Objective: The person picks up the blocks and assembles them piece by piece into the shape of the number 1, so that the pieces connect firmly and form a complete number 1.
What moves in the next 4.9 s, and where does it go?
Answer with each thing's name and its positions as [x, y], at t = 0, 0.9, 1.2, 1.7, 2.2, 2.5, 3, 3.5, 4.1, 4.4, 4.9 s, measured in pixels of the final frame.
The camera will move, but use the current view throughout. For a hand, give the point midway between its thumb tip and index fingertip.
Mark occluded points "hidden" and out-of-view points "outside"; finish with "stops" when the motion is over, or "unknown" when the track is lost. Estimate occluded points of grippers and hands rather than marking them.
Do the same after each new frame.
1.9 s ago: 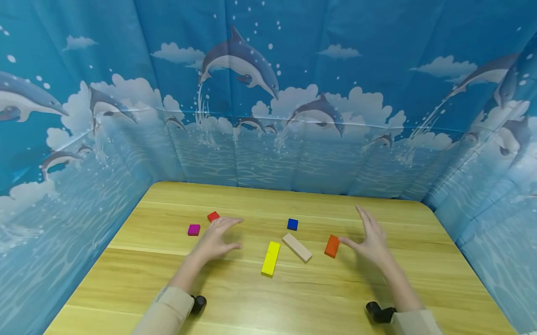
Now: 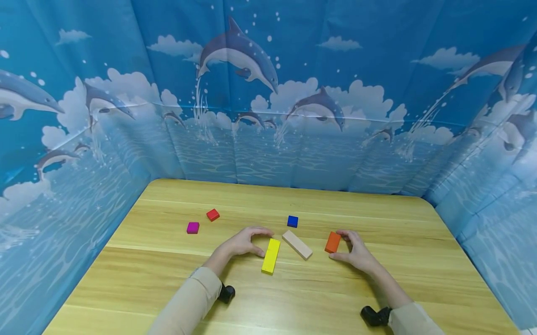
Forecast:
long yellow block: [271, 256] [272, 263] [272, 263] [275, 266] [279, 265] [279, 265] [277, 265] [269, 274] [262, 282] [262, 285] [263, 287]
left hand: [279, 244] [278, 251] [279, 250] [279, 255] [276, 258] [276, 259] [273, 261] [265, 272] [258, 280] [258, 284] [259, 288]

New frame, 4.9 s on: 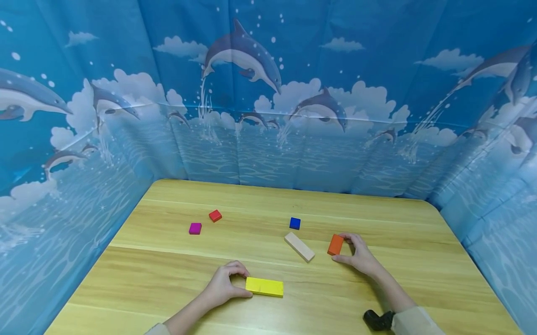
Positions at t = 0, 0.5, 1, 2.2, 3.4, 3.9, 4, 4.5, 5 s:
orange rectangular block: [335, 245] [335, 245] [335, 245] [311, 235] [272, 257] [270, 262] stops
right hand: [344, 245] [344, 246] [345, 246] [320, 236] [279, 258] [277, 263] [277, 264] [277, 264] [278, 259]

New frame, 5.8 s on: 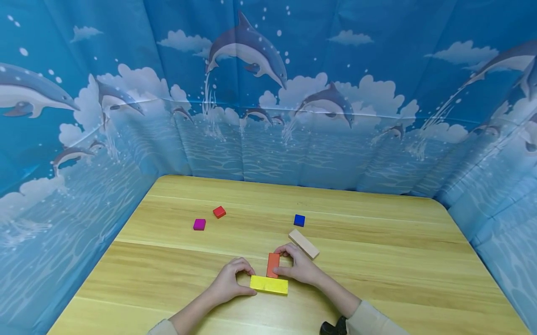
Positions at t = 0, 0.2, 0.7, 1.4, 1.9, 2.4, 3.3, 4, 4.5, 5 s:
right hand: [282, 262] [283, 262] [283, 262] [297, 236] [310, 233] [311, 237] [309, 238] [308, 241] stops

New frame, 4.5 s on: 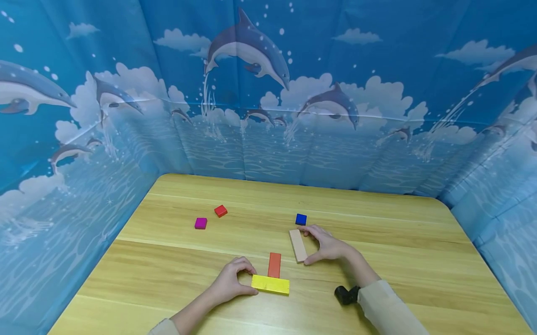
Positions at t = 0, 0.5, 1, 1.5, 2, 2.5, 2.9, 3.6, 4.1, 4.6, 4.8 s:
long natural wood block: [298, 246] [296, 243] [286, 238] [280, 236] stops
right hand: [309, 243] [306, 242] [297, 236] [290, 235] [288, 236] [289, 232] [288, 233] [288, 235] [288, 235] [294, 226] [301, 219]

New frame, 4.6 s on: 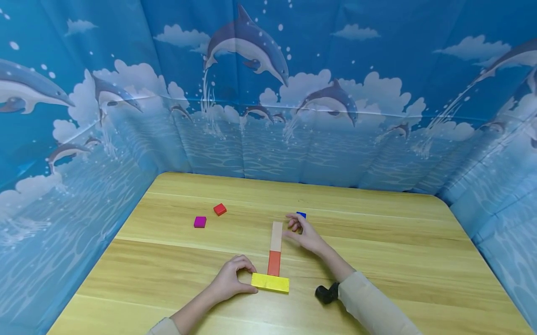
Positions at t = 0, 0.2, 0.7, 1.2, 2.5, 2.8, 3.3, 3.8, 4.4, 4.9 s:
small blue square block: [301, 216] [301, 216] [301, 216] [301, 216] [300, 214] [296, 212] [287, 212] [281, 214] stops
right hand: [294, 224] [301, 216] [312, 211] [310, 215] [311, 215] [306, 212] [298, 211] [291, 213] stops

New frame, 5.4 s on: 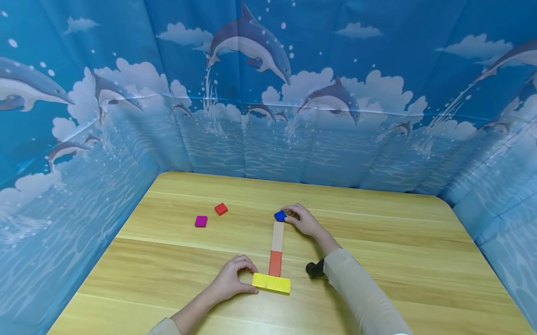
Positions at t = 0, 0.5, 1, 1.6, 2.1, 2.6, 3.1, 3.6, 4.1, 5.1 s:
small magenta square block: [201, 221] [201, 221] [201, 221] [201, 221] [201, 221] [201, 221] [201, 221] [202, 221] [202, 221] [214, 211]
left hand: [268, 283] [267, 284] [262, 268] [230, 230] [213, 223] [208, 221] [207, 220] [206, 221] [207, 220] [220, 213]

